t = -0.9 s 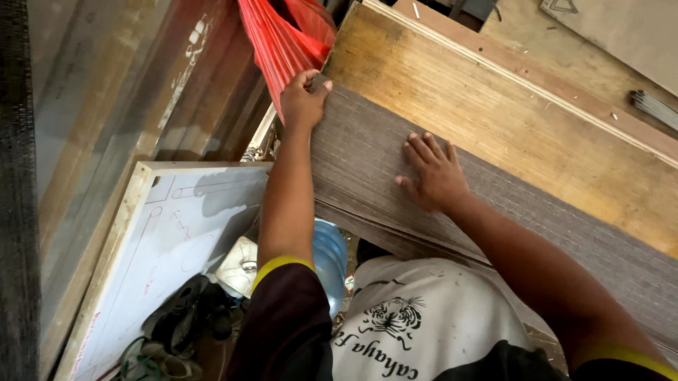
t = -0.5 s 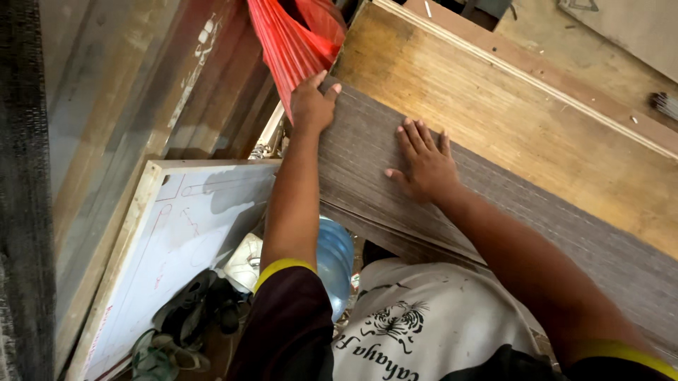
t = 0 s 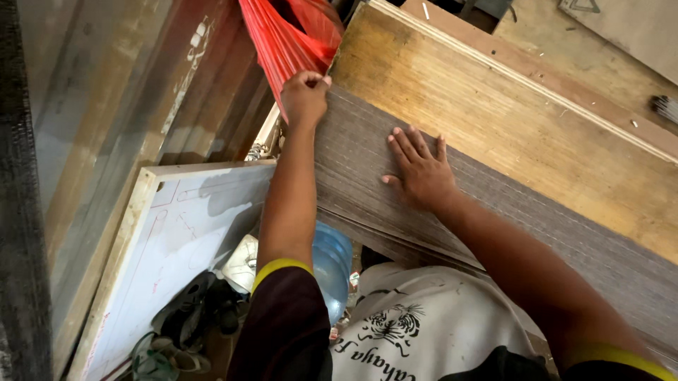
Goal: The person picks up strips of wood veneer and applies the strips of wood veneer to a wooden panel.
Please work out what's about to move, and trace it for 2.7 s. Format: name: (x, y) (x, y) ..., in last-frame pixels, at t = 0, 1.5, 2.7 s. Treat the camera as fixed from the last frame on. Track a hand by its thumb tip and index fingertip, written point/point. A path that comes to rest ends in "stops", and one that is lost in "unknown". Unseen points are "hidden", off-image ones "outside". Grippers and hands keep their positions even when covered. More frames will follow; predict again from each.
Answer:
left hand: (330, 82)/(323, 81) (379, 126)/(356, 95) (342, 137)/(337, 112)
right hand: (383, 180)/(390, 139) (379, 184)/(387, 139) (480, 253)/(487, 234)

